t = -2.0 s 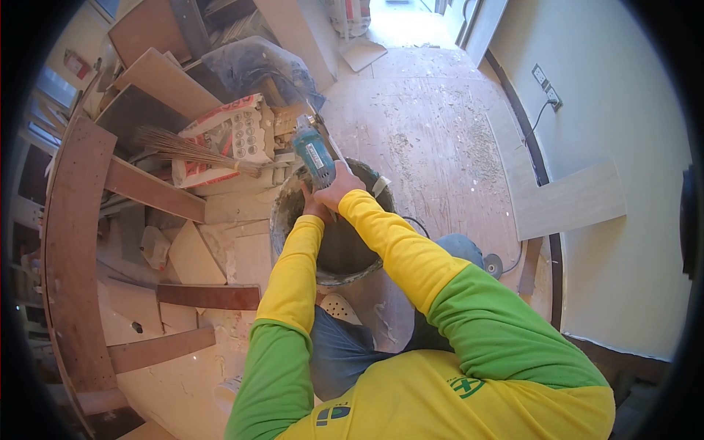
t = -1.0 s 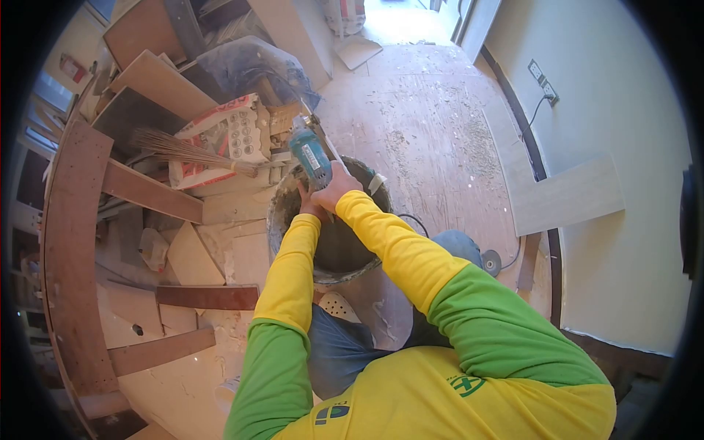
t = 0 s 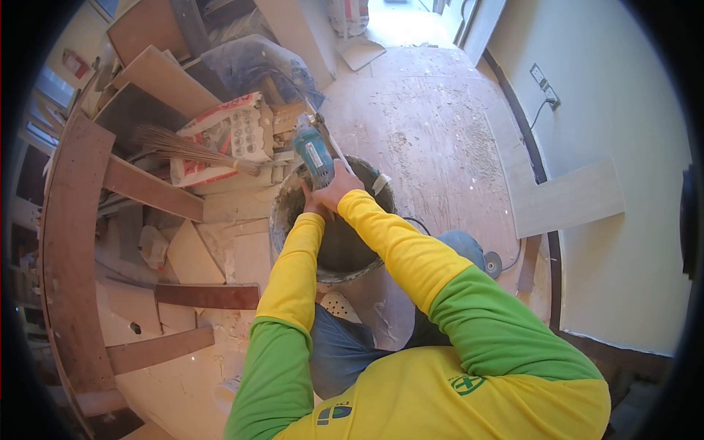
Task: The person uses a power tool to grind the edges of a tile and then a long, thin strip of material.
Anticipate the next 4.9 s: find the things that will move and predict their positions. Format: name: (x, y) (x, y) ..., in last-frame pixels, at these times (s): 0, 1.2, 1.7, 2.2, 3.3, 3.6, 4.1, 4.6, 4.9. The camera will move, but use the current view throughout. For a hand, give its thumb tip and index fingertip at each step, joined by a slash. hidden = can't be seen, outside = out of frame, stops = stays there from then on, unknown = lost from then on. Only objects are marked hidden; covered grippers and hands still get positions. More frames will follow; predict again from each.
teal angle grinder: hidden (316, 150) (314, 151) (318, 156) (320, 157) (321, 158) (321, 161) (326, 156) (366, 123)
long beige tile: (344, 161) (350, 158) hidden hidden (354, 162) (354, 163) (355, 164) (351, 160) (371, 202)
left hand: (335, 197)/(335, 174) (332, 181)/(339, 169) unknown

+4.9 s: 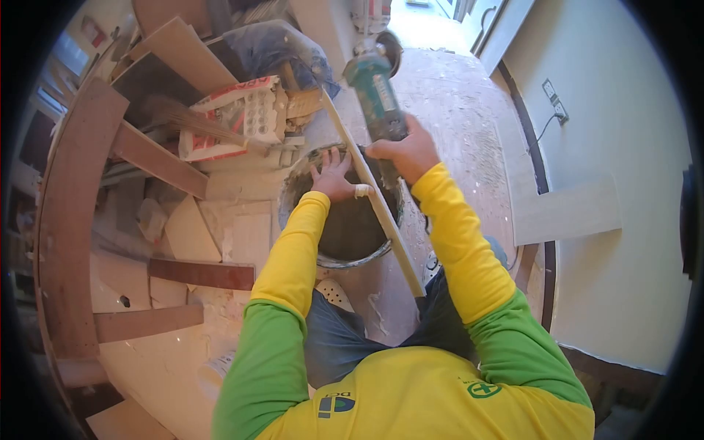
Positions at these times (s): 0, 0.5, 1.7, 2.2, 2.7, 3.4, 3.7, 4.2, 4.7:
teal angle grinder: (381, 107) (478, 132) (474, 131) (467, 138) (467, 142) (376, 163) (331, 190) (363, 124) (335, 137)
long beige tile: (374, 192) (385, 200) (381, 199) (373, 194) (362, 192) (369, 204) (369, 204) (369, 204) (354, 192)
left hand: (372, 192)/(346, 148) (370, 174)/(349, 168) (362, 168)/(361, 172) (360, 159)/(359, 166) (353, 179)/(351, 171) (365, 185)/(383, 180) (343, 221)/(353, 203) (371, 223)/(356, 185) (387, 239)/(383, 207)
right hand: (371, 144)/(386, 119) (468, 147)/(461, 138) (468, 129)/(460, 133) (459, 141)/(453, 142) (459, 148)/(453, 150) (369, 231)/(377, 189) (343, 256)/(349, 202) (351, 163)/(371, 132) (338, 172)/(357, 146)

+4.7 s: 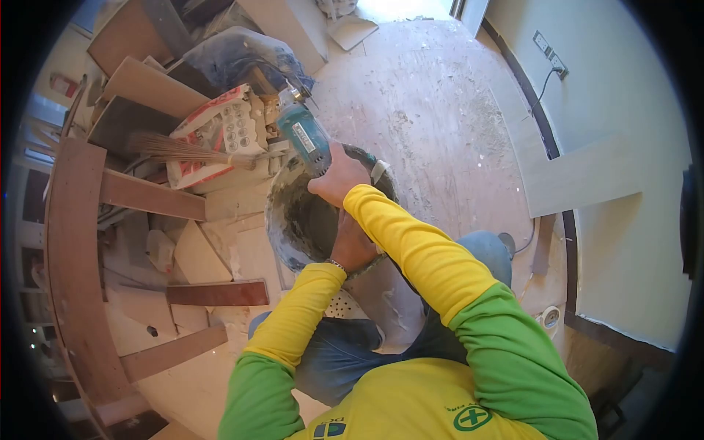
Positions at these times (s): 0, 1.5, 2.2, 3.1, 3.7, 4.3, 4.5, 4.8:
long beige tile: (347, 192) (352, 171) (351, 166) stops

